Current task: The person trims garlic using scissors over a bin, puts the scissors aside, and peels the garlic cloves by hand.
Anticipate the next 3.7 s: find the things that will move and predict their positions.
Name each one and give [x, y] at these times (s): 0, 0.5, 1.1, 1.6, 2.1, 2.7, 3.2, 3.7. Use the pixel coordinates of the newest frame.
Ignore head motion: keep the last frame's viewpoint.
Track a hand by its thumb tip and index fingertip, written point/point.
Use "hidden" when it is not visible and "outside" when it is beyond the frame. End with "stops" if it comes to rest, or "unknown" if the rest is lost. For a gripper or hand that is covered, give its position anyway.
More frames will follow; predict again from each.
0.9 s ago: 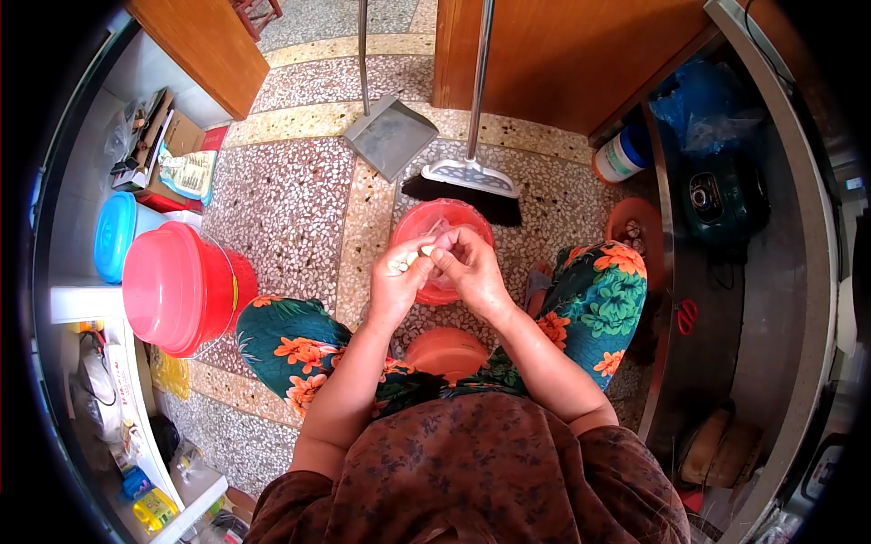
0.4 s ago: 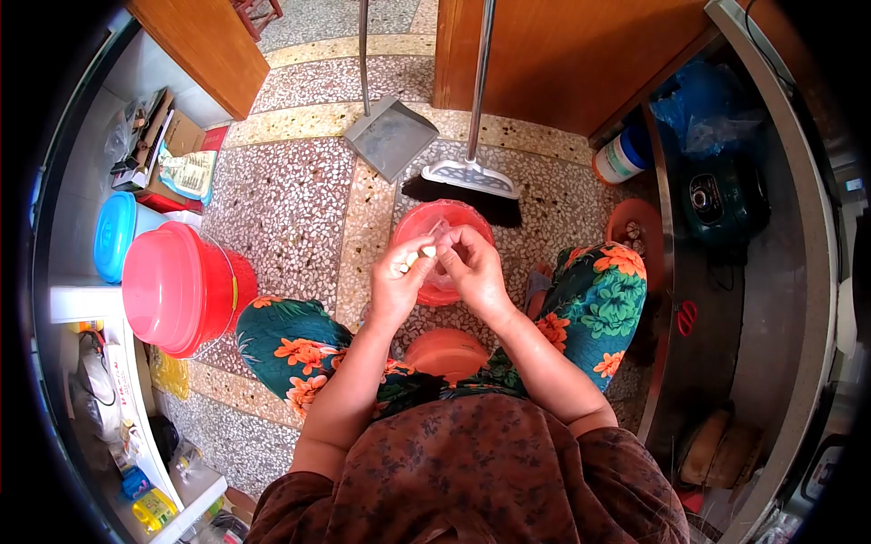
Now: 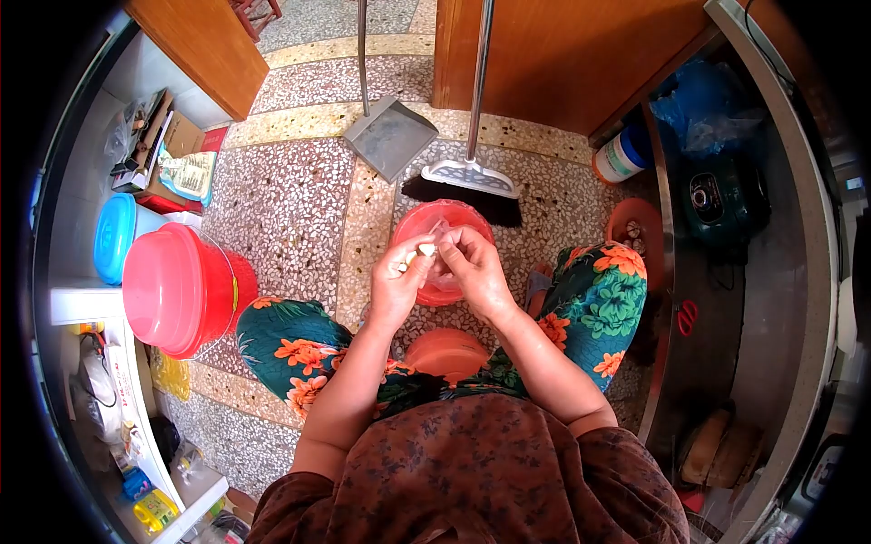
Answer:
garlic clove: [427, 249] [426, 248] [426, 248] [421, 249] [413, 244] [395, 248] stops
left hand: [431, 256]/[431, 237] [429, 255]/[432, 239] [427, 253]/[432, 239] [424, 251]/[429, 239] [413, 246]/[419, 239] [393, 249]/[400, 241] stops

